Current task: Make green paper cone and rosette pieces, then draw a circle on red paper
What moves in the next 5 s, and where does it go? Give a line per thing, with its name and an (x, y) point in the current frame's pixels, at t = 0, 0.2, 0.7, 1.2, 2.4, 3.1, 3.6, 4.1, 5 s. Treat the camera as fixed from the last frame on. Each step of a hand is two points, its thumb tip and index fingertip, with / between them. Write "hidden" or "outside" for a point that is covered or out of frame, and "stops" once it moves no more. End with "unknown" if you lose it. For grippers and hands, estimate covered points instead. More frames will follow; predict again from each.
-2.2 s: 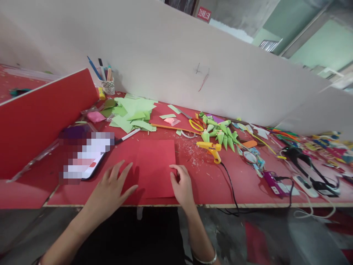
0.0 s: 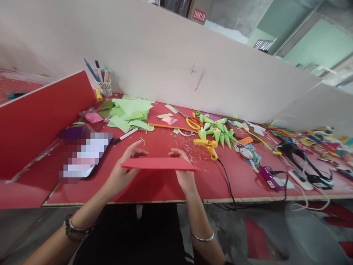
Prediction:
stack of red paper: (159, 163) (159, 170) (160, 155) (156, 163) (152, 166) (140, 163) (138, 162) (122, 142) (101, 115)
left hand: (140, 161)/(140, 142) (141, 163)/(144, 148) (145, 169)/(148, 165) (134, 178)/(120, 195) (136, 174)/(140, 174) (124, 173)/(128, 178) (111, 161)/(105, 169) unknown
right hand: (174, 160)/(173, 151) (178, 160)/(175, 153) (174, 160)/(182, 169) (173, 165)/(171, 159) (177, 163)/(177, 160) (172, 160)/(171, 163) (170, 162)/(169, 165) (172, 164)/(170, 165) (161, 126)/(157, 127)

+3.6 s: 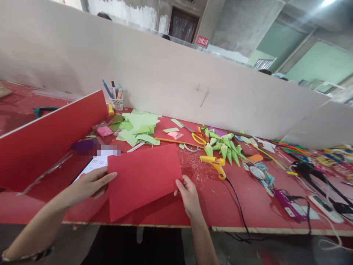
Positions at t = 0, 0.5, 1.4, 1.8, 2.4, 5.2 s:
stack of red paper: (145, 179) (130, 156) (113, 129) stops
right hand: (177, 180)/(175, 183) (179, 182)/(176, 183) (168, 142)/(165, 142) (164, 137)/(164, 134) (165, 139)/(164, 136) (170, 135)/(168, 134)

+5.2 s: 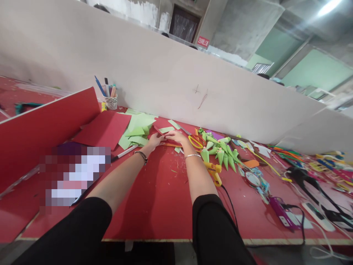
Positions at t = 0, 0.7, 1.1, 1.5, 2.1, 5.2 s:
large red paper sheet: (173, 132) (173, 132) (167, 129) (179, 122) (179, 101) (158, 199)
right hand: (166, 137)/(163, 137) (168, 135)/(167, 139) (165, 134)/(164, 135) (178, 113)/(177, 115) (187, 90)/(186, 96) (190, 202)/(185, 192)

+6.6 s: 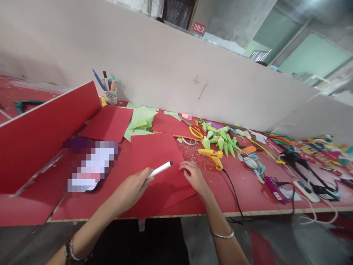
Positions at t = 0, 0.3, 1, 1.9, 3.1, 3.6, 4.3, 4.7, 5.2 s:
white marker with black cap: (159, 170) (171, 180) (178, 194) (159, 155) (160, 160) (165, 149) (160, 157) (166, 150) (166, 151)
left hand: (151, 177)/(148, 184) (162, 186)/(161, 187) (165, 197)/(164, 195) (152, 190)/(154, 178) stops
right hand: (186, 171)/(179, 171) (170, 191)/(166, 170) (164, 192)/(164, 190) (159, 152)/(154, 155) (162, 152)/(157, 160) (167, 147)/(160, 147) (162, 154)/(156, 156) (164, 150)/(160, 148) (164, 150)/(160, 149)

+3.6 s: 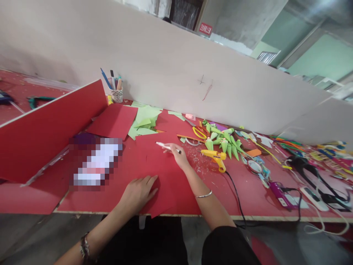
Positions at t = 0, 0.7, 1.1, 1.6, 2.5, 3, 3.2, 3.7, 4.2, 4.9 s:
large red paper sheet: (163, 172) (163, 172) (163, 172) (163, 172) (167, 179) stops
white marker with black cap: (168, 147) (163, 155) (168, 148) (168, 149) (192, 174) (174, 171) (170, 175) (177, 163) (169, 172) (170, 175)
left hand: (153, 188)/(155, 178) (154, 187)/(155, 177) (154, 187)/(156, 177) (153, 186)/(155, 176) (145, 177)/(150, 165) (139, 177)/(143, 169) (139, 177)/(144, 169) (140, 178)/(143, 168) stops
right hand: (170, 145)/(163, 146) (165, 153)/(159, 155) (167, 149)/(163, 146) (167, 148)/(163, 147) (188, 180)/(184, 176) (175, 170)/(170, 168) (172, 175)/(169, 174) (177, 163)/(175, 161) (172, 170)/(168, 171) (173, 168)/(169, 173)

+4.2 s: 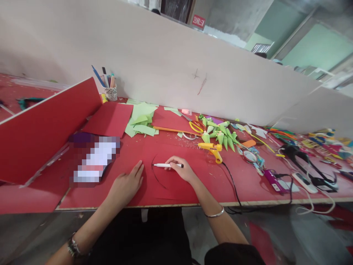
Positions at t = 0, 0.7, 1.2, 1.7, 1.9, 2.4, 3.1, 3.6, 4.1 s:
white marker with black cap: (168, 166) (169, 168) (170, 173) (169, 173) (173, 174) (172, 168) (175, 154) (168, 161) (174, 157)
left hand: (139, 176)/(142, 167) (139, 176)/(142, 167) (139, 176)/(142, 166) (139, 176)/(142, 166) (139, 176)/(142, 167) (96, 150)/(97, 148) (141, 166)/(145, 156) (135, 174)/(142, 164) (133, 174)/(142, 165)
right hand: (170, 163)/(166, 165) (171, 162)/(167, 167) (170, 165)/(168, 172) (170, 165)/(168, 173) (173, 163)/(171, 174) (178, 156)/(171, 166) (180, 153)/(174, 153) (170, 162)/(166, 160) (175, 158)/(172, 156)

